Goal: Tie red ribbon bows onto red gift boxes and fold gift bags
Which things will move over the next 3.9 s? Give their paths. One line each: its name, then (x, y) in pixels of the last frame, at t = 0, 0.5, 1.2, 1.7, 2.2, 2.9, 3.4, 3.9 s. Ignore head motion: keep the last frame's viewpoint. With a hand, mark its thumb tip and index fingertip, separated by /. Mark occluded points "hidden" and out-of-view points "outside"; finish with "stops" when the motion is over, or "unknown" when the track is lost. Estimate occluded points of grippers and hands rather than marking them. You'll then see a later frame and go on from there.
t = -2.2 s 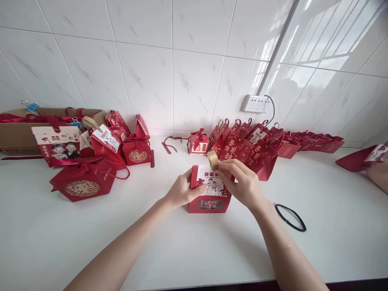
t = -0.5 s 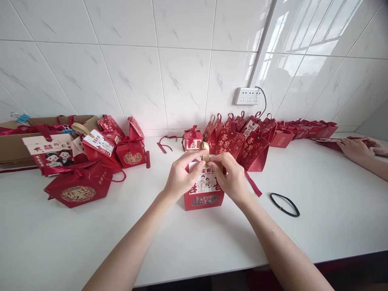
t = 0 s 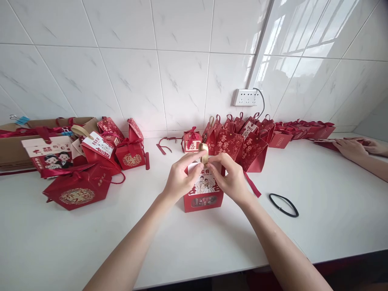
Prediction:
red gift bag with cartoon couple and gold handle: (203, 189) (204, 189) (202, 188) (211, 209) (250, 246) (265, 215) (336, 221) hidden
left hand: (202, 164)/(207, 152) (204, 165)/(201, 164) (203, 165)/(202, 162) (194, 161)/(207, 164) (234, 214)/(246, 209) (244, 224)/(239, 199) (231, 204)/(229, 185) (223, 202)/(224, 200)
right hand: (210, 164)/(207, 164) (210, 163)/(206, 156) (202, 148)/(206, 149) (221, 155)/(218, 158) (289, 161)/(280, 155) (276, 160)/(282, 161) outside unknown

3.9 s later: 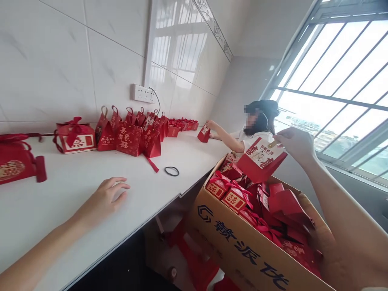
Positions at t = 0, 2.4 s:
red gift bag with cartoon couple and gold handle: (261, 160) (290, 204)
left hand: (125, 191)/(129, 190) (119, 195)/(120, 193)
right hand: (274, 137)/(276, 137) (306, 175)/(308, 177)

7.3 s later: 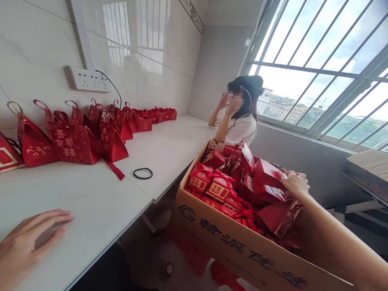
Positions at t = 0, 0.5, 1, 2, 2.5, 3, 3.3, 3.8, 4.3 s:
small red gift box with gold emblem, ribbon bow and tassel: hidden hidden hidden outside outside outside outside (22, 195) (14, 194)

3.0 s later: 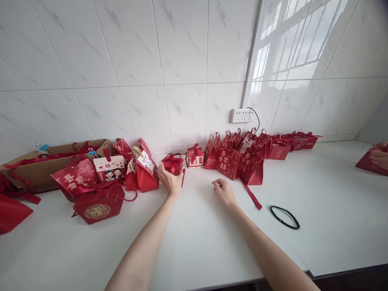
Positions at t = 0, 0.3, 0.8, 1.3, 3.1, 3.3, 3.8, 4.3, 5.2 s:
small red gift box with gold emblem, ribbon bow and tassel: (173, 167) (197, 175) (216, 185) (215, 183) (211, 184) (211, 184) (209, 185) stops
left hand: (181, 171)/(162, 163) (203, 184)/(184, 169) (202, 188)/(196, 171) (205, 187)/(204, 187) (201, 182)/(198, 188) (200, 181)/(196, 188) (198, 180)/(194, 187) (199, 181)/(192, 189) (198, 180)/(190, 188)
right hand: (214, 182)/(212, 185) (215, 175)/(212, 173) (226, 179)/(223, 171) (224, 179)/(222, 172) (223, 177)/(217, 175) (223, 177)/(217, 174) (221, 178)/(221, 185) (223, 176)/(224, 184) (221, 178)/(217, 176)

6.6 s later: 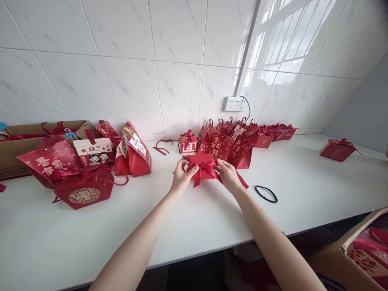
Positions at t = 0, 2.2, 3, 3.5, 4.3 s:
left hand: (197, 165)/(189, 166) (204, 165)/(188, 156) (203, 166)/(188, 156) unknown
right hand: (217, 159)/(217, 165) (193, 181)/(196, 188) (193, 187)/(192, 195) (205, 176)/(206, 187) (217, 161)/(218, 167)

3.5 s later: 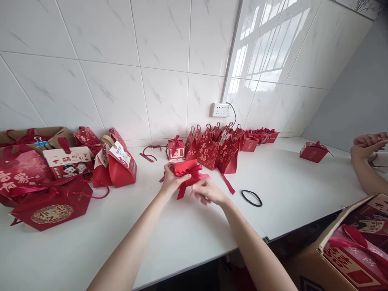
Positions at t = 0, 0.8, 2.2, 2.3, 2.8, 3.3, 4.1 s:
right hand: (191, 184)/(192, 195) (203, 168)/(204, 173) (202, 171)/(201, 175) (201, 173)/(198, 174) (198, 173)/(196, 175) (197, 173)/(199, 178) (200, 173)/(198, 175)

